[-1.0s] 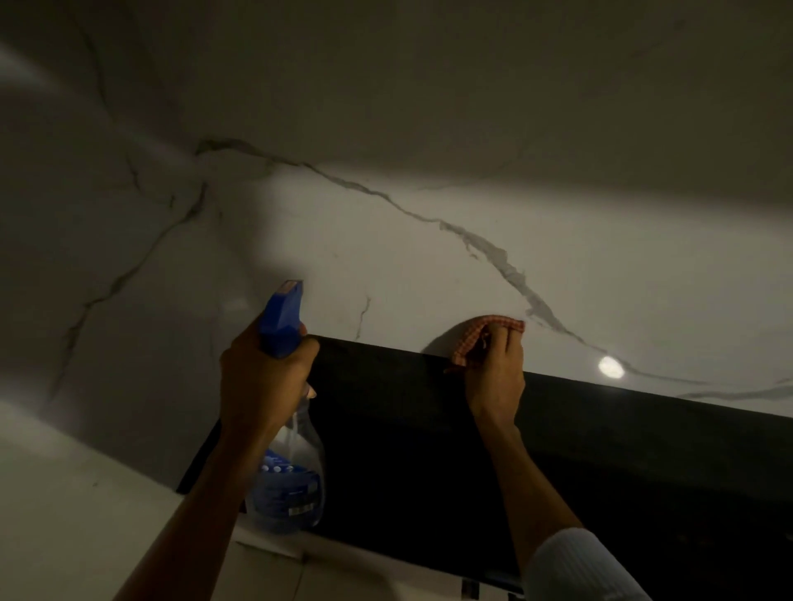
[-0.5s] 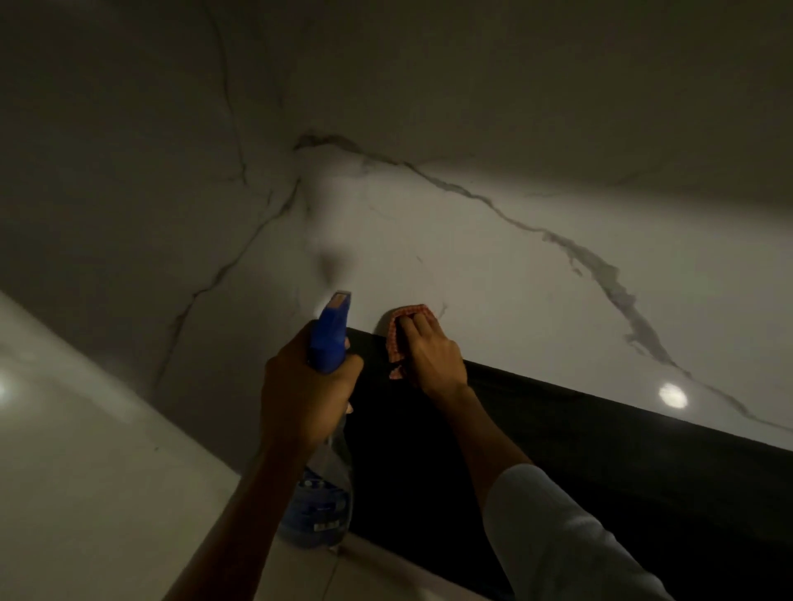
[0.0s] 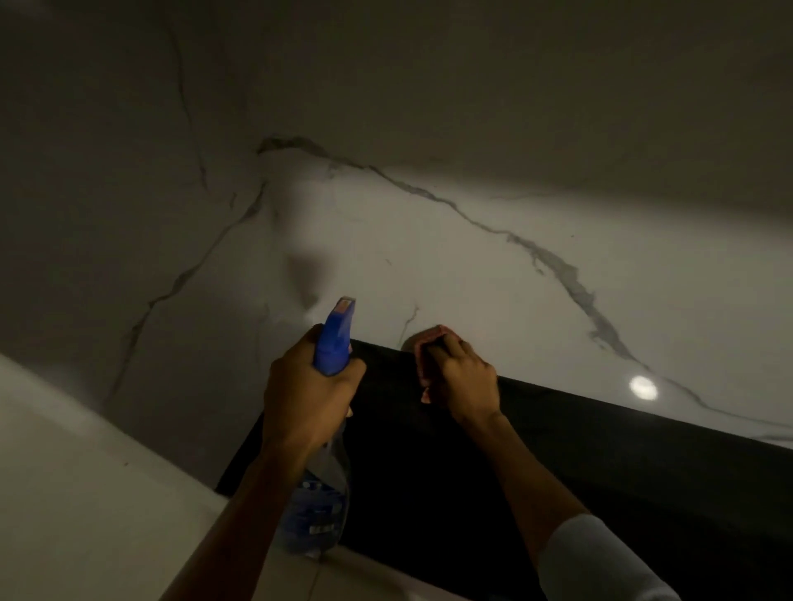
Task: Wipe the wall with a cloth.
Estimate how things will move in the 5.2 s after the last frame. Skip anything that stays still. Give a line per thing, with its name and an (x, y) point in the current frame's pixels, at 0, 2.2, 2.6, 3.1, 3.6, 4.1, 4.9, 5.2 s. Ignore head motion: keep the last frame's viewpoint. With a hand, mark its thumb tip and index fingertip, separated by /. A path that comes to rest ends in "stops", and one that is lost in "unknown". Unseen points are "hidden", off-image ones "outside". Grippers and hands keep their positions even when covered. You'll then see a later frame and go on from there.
clear spray bottle with blue nozzle: (322, 461) (780, 484) outside outside outside outside outside outside
red checkered cloth: (429, 352) outside outside outside outside outside outside outside
left hand: (355, 361)/(351, 351) outside outside outside outside outside outside outside
right hand: (431, 385)/(427, 343) outside outside outside outside outside outside outside

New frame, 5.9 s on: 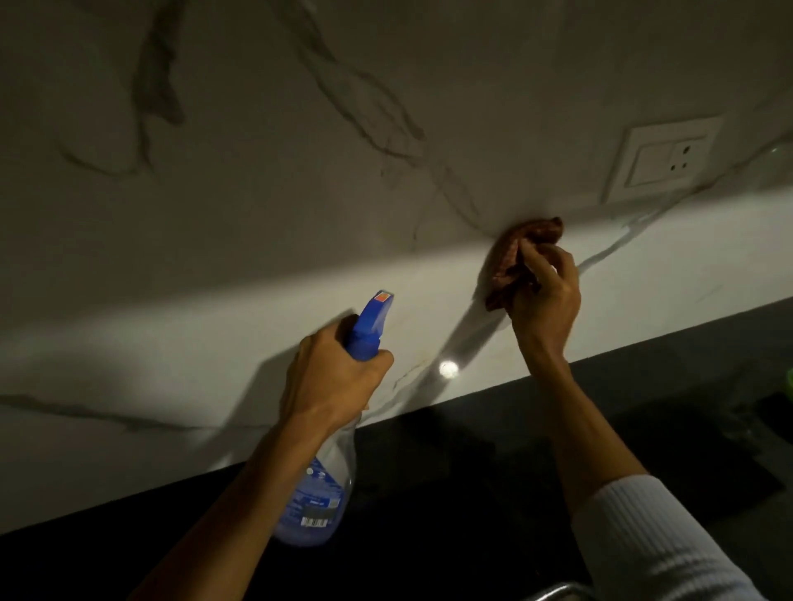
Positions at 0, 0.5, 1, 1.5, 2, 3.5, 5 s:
clear spray bottle with blue nozzle: (335, 454) (306, 496) (335, 509) (382, 469) (357, 486) (281, 512) (312, 506)
red checkered cloth: (515, 254) (407, 369) (449, 376) (519, 279) (460, 363) (423, 299) (393, 367)
left hand: (383, 353)/(367, 354) (369, 391)/(359, 388) (406, 413)/(388, 413) (441, 379)/(429, 378) (418, 393)/(405, 395) (325, 410)/(319, 400) (371, 413)/(362, 404)
right hand: (520, 274)/(525, 244) (409, 408)/(405, 368) (453, 383)/(458, 363) (519, 295)/(528, 276) (462, 377)/(458, 361) (415, 328)/(427, 298) (387, 401)/(381, 368)

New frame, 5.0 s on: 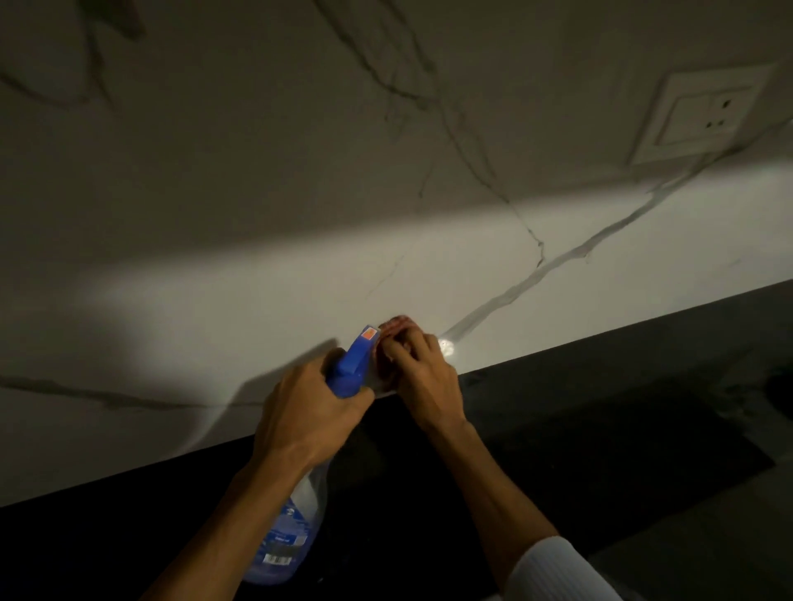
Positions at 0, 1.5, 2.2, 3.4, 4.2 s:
clear spray bottle with blue nozzle: (305, 489) (182, 530) (215, 477) outside outside
red checkered cloth: (393, 342) (448, 350) (419, 258) (221, 400) (63, 435)
left hand: (370, 391)/(360, 381) (251, 405)/(233, 414) (281, 351)/(268, 345) (32, 478)/(1, 500) outside
right hand: (386, 378)/(380, 343) (453, 365)/(447, 346) (421, 275)/(434, 239) (232, 445)/(211, 404) (120, 462)/(46, 449)

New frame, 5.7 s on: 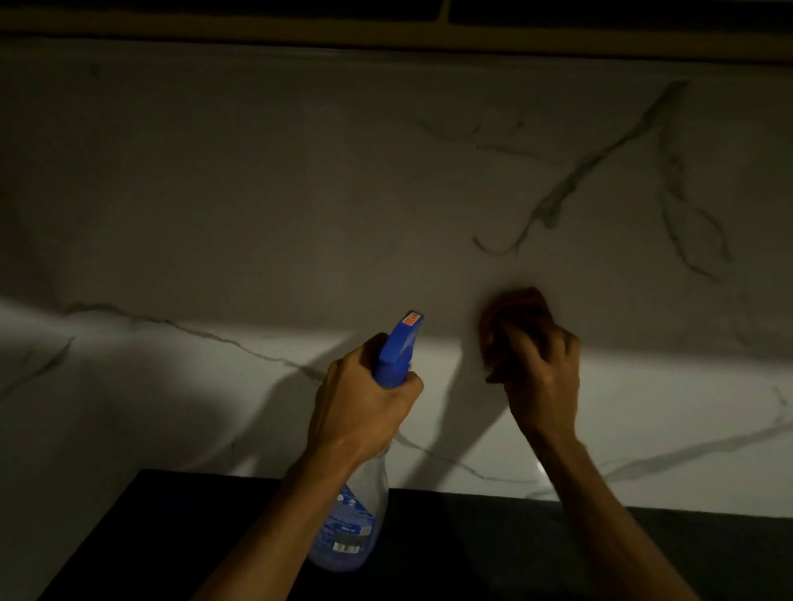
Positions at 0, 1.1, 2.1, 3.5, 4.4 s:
clear spray bottle with blue nozzle: (365, 478) (455, 534) (284, 597) (131, 593) (104, 571)
red checkered cloth: (511, 322) (563, 452) (422, 429) (335, 457) (218, 563)
left hand: (417, 375)/(403, 367) (507, 445)/(495, 444) (330, 478)/(322, 485) (154, 479)/(147, 485) (115, 470)/(100, 462)
right hand: (498, 358)/(505, 321) (555, 461)/(585, 441) (408, 476)/(417, 428) (331, 486)/(324, 460) outside/(222, 557)

